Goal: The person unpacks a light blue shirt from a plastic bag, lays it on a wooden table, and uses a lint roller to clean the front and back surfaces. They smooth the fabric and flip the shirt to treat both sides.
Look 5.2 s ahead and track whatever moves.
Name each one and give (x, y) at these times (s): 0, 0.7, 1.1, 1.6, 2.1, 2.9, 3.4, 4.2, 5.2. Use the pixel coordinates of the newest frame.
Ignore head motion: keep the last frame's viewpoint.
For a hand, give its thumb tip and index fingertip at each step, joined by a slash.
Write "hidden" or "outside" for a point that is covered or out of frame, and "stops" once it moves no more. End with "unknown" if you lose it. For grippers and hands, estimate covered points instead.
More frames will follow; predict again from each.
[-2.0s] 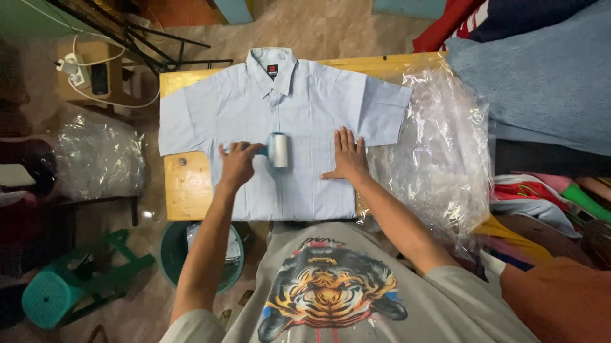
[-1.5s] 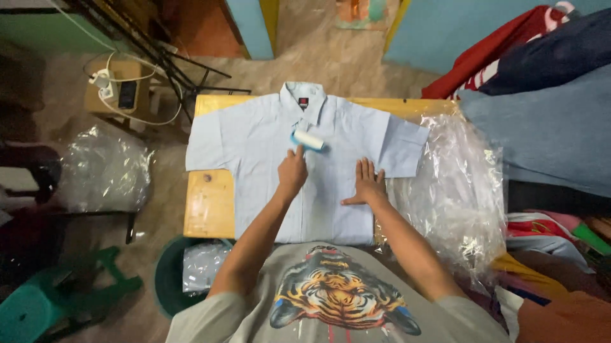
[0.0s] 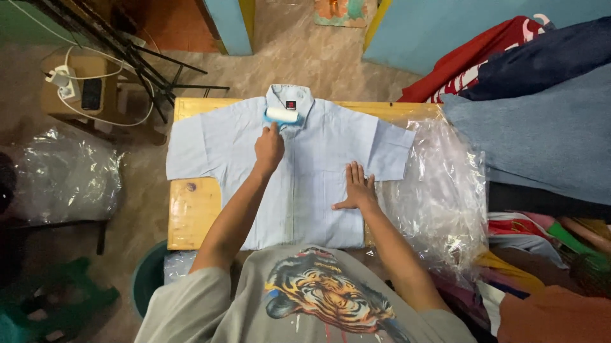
light blue short-sleeved shirt: (292, 183) (292, 183) (293, 174) (290, 160) (290, 156) (290, 160) stops
lint roller with blue handle: (281, 118) (261, 171) (258, 159) (251, 146) (254, 149) (241, 186) (237, 212) (229, 219) (251, 221)
left hand: (279, 137)/(276, 128) (260, 195)/(251, 191) (259, 183)/(249, 184) (254, 167)/(245, 169) (253, 172)/(247, 170) (240, 210)/(229, 199) (234, 235)/(228, 230) (222, 240)/(219, 234) (241, 242)/(237, 236)
right hand: (330, 209)/(348, 165) (309, 193)/(325, 165) (300, 178)/(310, 154) (305, 158)/(318, 136) (309, 175)/(323, 156) (322, 208)/(332, 187) (295, 256)/(298, 247) (284, 254)/(285, 249) (283, 249)/(286, 250)

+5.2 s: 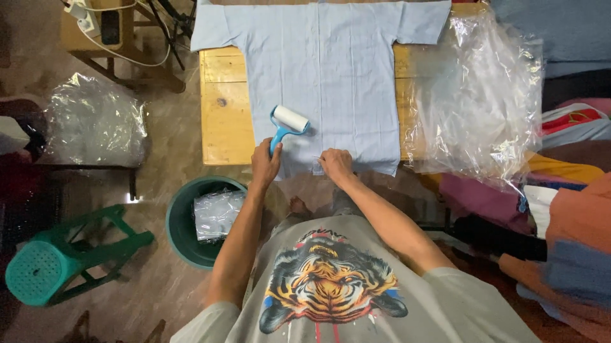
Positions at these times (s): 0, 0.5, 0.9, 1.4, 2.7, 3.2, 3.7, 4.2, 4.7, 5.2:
lint roller with blue handle: (288, 123) (284, 130) (290, 131) (292, 130) (250, 85) (254, 60) (259, 108) (256, 65) (273, 55) (282, 110)
left hand: (280, 143)/(275, 140) (277, 149)/(272, 146) (280, 150)/(276, 147) (281, 149)/(277, 146) (260, 111)/(244, 96) (264, 83)/(254, 69) (266, 135)/(256, 117) (264, 94)/(254, 72) (275, 83)/(269, 60) (283, 141)/(278, 118)
right hand: (319, 160)/(322, 162) (326, 157)/(326, 159) (328, 162)/(327, 157) (341, 153)/(339, 150) (335, 125)/(339, 102) (327, 127)/(330, 105) stops

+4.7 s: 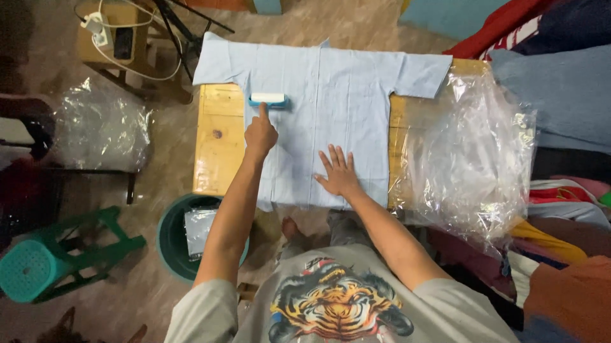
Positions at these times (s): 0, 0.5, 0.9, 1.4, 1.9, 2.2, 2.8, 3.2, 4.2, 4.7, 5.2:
lint roller with blue handle: (267, 101) (271, 156) (274, 178) (266, 107) (278, 139) (273, 166) (343, 94) (352, 121) (325, 202) (297, 200) (242, 201)
left hand: (267, 127)/(263, 105) (268, 186)/(266, 163) (271, 207)/(269, 186) (271, 133)/(262, 112) (279, 170)/(273, 145) (273, 196)/(268, 172) (342, 124)/(338, 100) (350, 153)/(349, 126) (310, 213)/(321, 193) (276, 199)/(284, 191) (215, 202)/(226, 193)
right hand: (313, 174)/(320, 152) (314, 174)/(320, 151) (313, 175)/(320, 152) (315, 176)/(321, 153) (315, 175)/(321, 151) (314, 177)/(321, 153) (361, 172)/(378, 152) (359, 173)/(378, 153) (359, 200)/(358, 185) (345, 215)/(360, 180) (346, 215)/(360, 179)

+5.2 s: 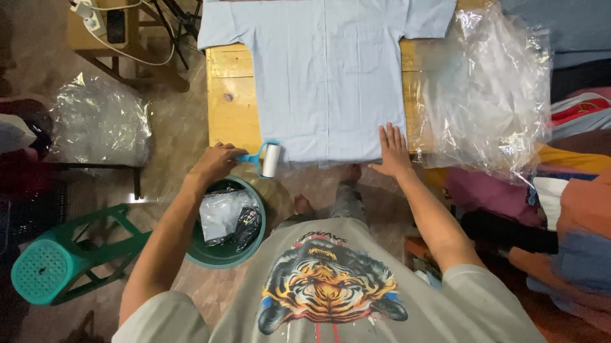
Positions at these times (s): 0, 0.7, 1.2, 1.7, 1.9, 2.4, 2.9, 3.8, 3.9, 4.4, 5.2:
light blue short-sleeved shirt: (327, 71) (327, 71) (327, 71) (327, 71) (327, 71) (330, 77) (329, 83) (321, 84) (323, 83) (337, 95) (349, 96)
lint roller with blue handle: (265, 159) (320, 141) (269, 146) (314, 132) (291, 131) (263, 92) (242, 114) (229, 96) (230, 91) stops
left hand: (238, 162)/(248, 153) (300, 143)/(304, 132) (252, 148)/(253, 140) (297, 134)/(297, 125) (274, 134)/(273, 125) (258, 107)/(250, 104) (245, 126)/(235, 128) (230, 107)/(213, 108) (230, 103)/(200, 96) (309, 61)/(275, 62) (304, 75)/(302, 79)
right hand: (369, 165)/(380, 126) (348, 134)/(367, 112) (348, 134)/(368, 113) (349, 134)/(368, 113) (351, 140)/(368, 120) (359, 109)/(371, 90) (337, 79)/(340, 69) (291, 78)/(293, 79) (295, 77)/(296, 76) (356, 98)/(353, 103) (334, 91)/(332, 76)

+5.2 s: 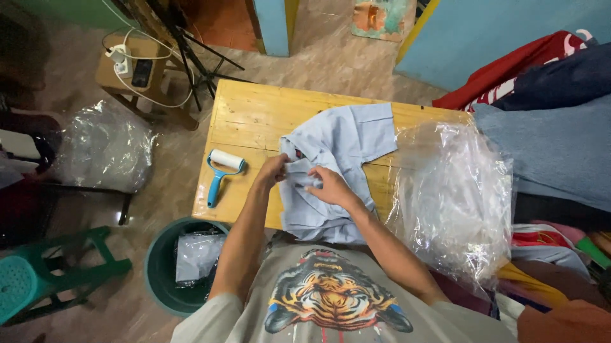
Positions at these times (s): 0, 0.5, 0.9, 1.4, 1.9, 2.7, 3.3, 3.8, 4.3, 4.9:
light blue short-sleeved shirt: (329, 181) (331, 189) (340, 217) (311, 256) outside (321, 209) (322, 177) (320, 167) (320, 168) (315, 158)
left hand: (290, 159)/(287, 162) (299, 151)/(292, 137) (332, 186)/(324, 179) (277, 252)/(263, 261) (216, 322)/(176, 331) (255, 176)/(233, 184) (265, 126)/(258, 125) (266, 112)/(256, 100) (260, 120)/(254, 106) (235, 103)/(227, 91)
right hand: (306, 189)/(308, 174) (337, 177)/(339, 176) (366, 212)/(359, 200) (358, 228)/(351, 221) (406, 303)/(404, 298) (398, 189)/(409, 195) (385, 138)/(388, 143) (373, 127)/(378, 118) (368, 126)/(373, 119) (365, 104)/(372, 96)

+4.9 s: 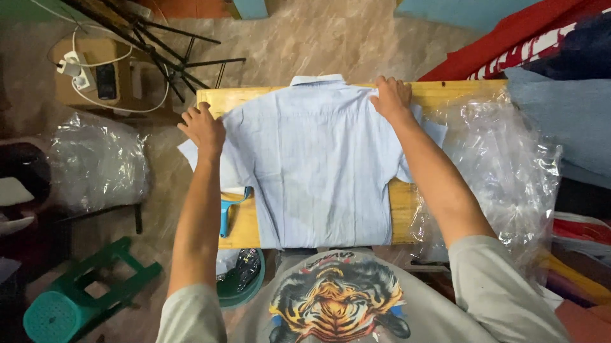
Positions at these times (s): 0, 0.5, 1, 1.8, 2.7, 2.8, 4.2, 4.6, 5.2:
lint roller with blue handle: (230, 198) (230, 198) (230, 198) (223, 214) (245, 156) (268, 148) (264, 132) stops
left hand: (219, 120)/(206, 109) (231, 134)/(216, 119) (265, 152)/(255, 132) (234, 191)/(225, 184) (250, 168)/(241, 156) (269, 154)/(263, 142) (273, 91)/(272, 87) (281, 88)/(281, 89) (325, 193)/(324, 169)
right hand: (372, 97)/(379, 86) (423, 115)/(431, 113) (428, 136)/(438, 128) (367, 171)/(368, 161) (357, 175)/(367, 154) (365, 175)/(373, 160) (357, 87)/(358, 83) (348, 83)/(350, 83) (386, 203)/(396, 201)

